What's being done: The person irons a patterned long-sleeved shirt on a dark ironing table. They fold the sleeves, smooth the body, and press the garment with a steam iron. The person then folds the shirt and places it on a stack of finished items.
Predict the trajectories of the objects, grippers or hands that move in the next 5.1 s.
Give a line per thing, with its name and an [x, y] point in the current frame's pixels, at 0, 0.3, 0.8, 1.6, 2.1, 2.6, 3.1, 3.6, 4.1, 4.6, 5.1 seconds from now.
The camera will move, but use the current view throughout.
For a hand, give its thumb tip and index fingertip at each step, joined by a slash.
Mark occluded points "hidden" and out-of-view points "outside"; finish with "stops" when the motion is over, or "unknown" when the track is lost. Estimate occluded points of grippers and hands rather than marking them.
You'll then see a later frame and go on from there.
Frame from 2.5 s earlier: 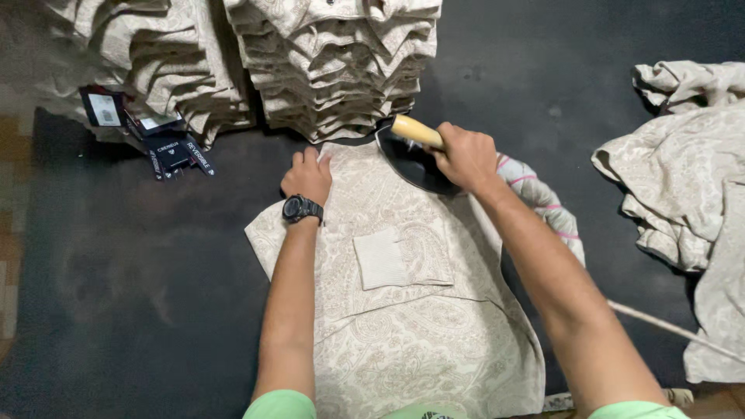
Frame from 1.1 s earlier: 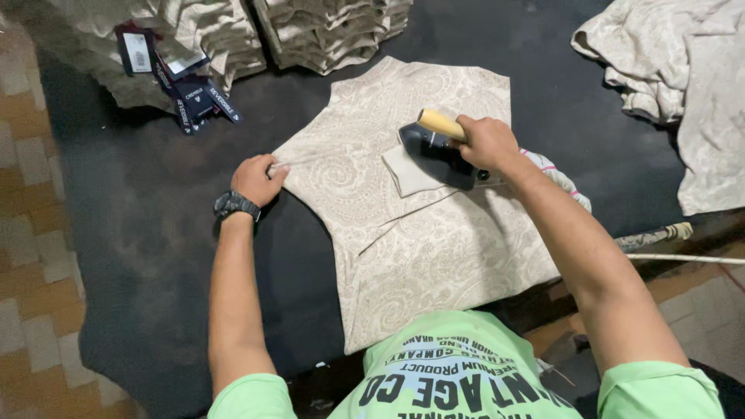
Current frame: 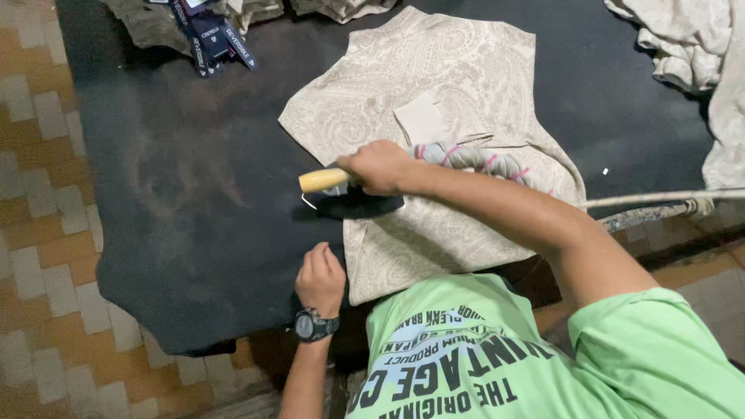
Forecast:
black steam iron with wooden handle: [353, 198] [354, 156] [441, 115] [474, 97] [623, 81] [629, 84] stops
beige paisley long-sleeved shirt: [433, 145] [439, 169] [419, 170] [426, 176] [450, 164] [415, 171] [418, 161] [408, 165] [409, 168] [409, 179] [418, 172]
left hand: [329, 254]/[326, 248] [364, 252]/[350, 245] [338, 244]/[334, 240] [325, 259]/[322, 252] [396, 205]/[383, 194] [530, 105]/[517, 103] [438, 102]/[431, 111] [442, 121]/[424, 116] [396, 206]/[370, 204] [347, 292]/[329, 296] [364, 252]/[364, 263]
right hand: [361, 183]/[351, 172] [382, 148]/[380, 136] [459, 108]/[460, 92] [479, 99]/[492, 66] [592, 99]/[623, 73] [548, 251]/[559, 246] [512, 308]/[502, 292] [511, 275]/[516, 266] [522, 269]/[526, 273] [455, 324]/[452, 313] [408, 313]/[406, 305]

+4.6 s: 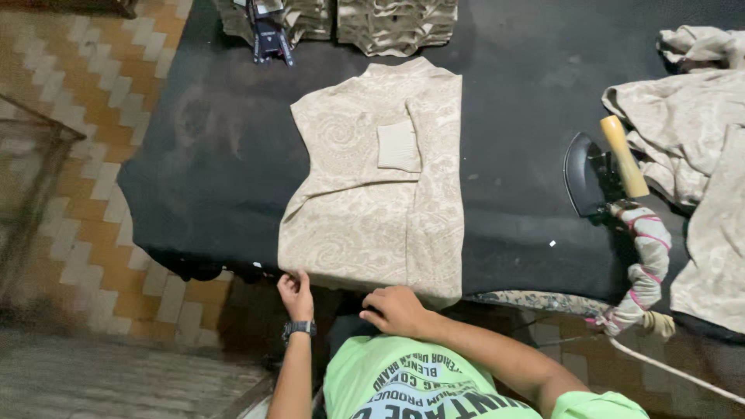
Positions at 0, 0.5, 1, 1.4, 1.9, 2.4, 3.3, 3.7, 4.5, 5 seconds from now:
beige paisley long-sleeved shirt: [378, 186] [387, 182] [398, 180] [409, 187] [411, 188] [411, 188] [414, 168] [411, 166] [407, 176] [412, 196]
left hand: [302, 270]/[289, 270] [321, 232]/[320, 244] [360, 142]/[353, 143] [387, 151]/[375, 132] [369, 164]/[356, 149] [362, 111]/[351, 113] [379, 81]/[373, 86] [375, 79]/[367, 75] [359, 281]/[350, 276] [357, 298]/[353, 296]
right hand: [364, 317]/[368, 309] [328, 289]/[333, 286] [380, 306]/[378, 303] [418, 313]/[415, 316] [419, 298]/[425, 297] [412, 146]/[420, 138] [428, 70]/[436, 73] [439, 71]/[446, 68] [475, 304]/[478, 304] [457, 320]/[458, 322]

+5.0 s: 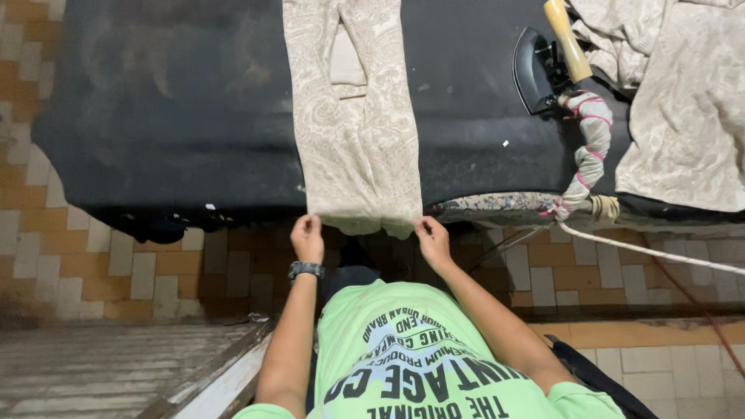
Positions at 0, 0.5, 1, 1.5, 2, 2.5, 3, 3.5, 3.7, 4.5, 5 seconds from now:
beige paisley long-sleeved shirt: [355, 105] [355, 113] [359, 123] [360, 124] [353, 92] [328, 30] [337, 31] [345, 39] [344, 38] [352, 62] [356, 82]
left hand: [314, 215]/[311, 215] [334, 247]/[329, 240] [328, 286]/[338, 269] [328, 226]/[325, 221] [314, 208]/[312, 217] [281, 133]/[281, 115] outside/[291, 0] outside/[295, 10] [291, 5]/[283, 11] [301, 108]/[305, 118] [300, 72]/[295, 82]
right hand: [414, 221]/[415, 224] [403, 256]/[408, 240] [414, 275]/[402, 263] [412, 218]/[411, 208] [414, 208]/[418, 210] [420, 133]/[423, 110] outside outside outside [423, 88]/[422, 99] [406, 56]/[414, 65]

